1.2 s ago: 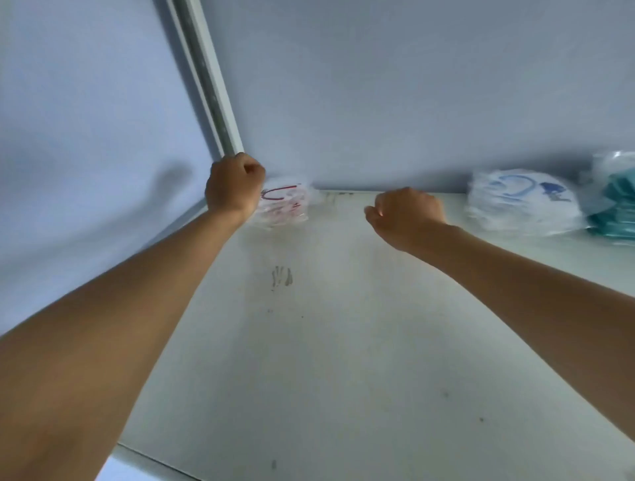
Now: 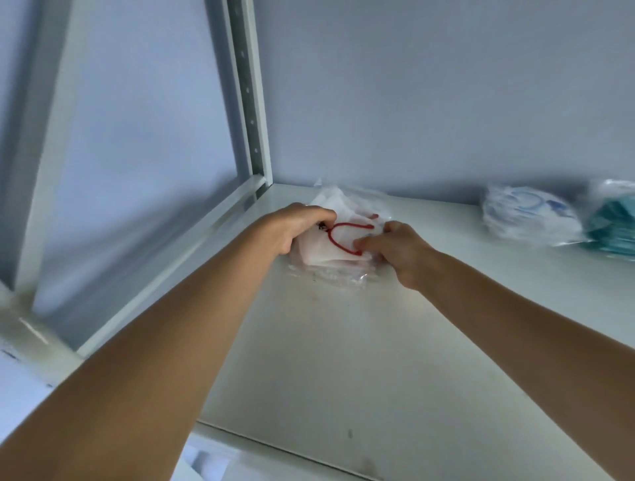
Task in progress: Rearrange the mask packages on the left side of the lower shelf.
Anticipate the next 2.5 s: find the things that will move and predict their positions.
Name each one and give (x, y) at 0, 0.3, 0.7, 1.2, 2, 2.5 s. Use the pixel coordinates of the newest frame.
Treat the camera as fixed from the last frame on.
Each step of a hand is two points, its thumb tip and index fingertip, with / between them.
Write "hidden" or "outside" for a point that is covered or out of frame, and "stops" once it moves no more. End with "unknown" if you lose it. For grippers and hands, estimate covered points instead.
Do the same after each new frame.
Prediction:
stack of packaged white masks with red ear loops: (340, 236) (385, 259) (567, 227) (613, 286) (592, 282) (518, 230)
left hand: (339, 230)/(330, 227) (382, 248)/(372, 252) (541, 251)/(522, 199) (577, 296)/(543, 205) (614, 277)/(564, 222) (487, 207)/(484, 209)
right hand: (346, 246)/(354, 232) (394, 267)/(393, 251) (558, 269)/(549, 220) (616, 337)/outside (575, 322)/(584, 253) (531, 247)/(555, 228)

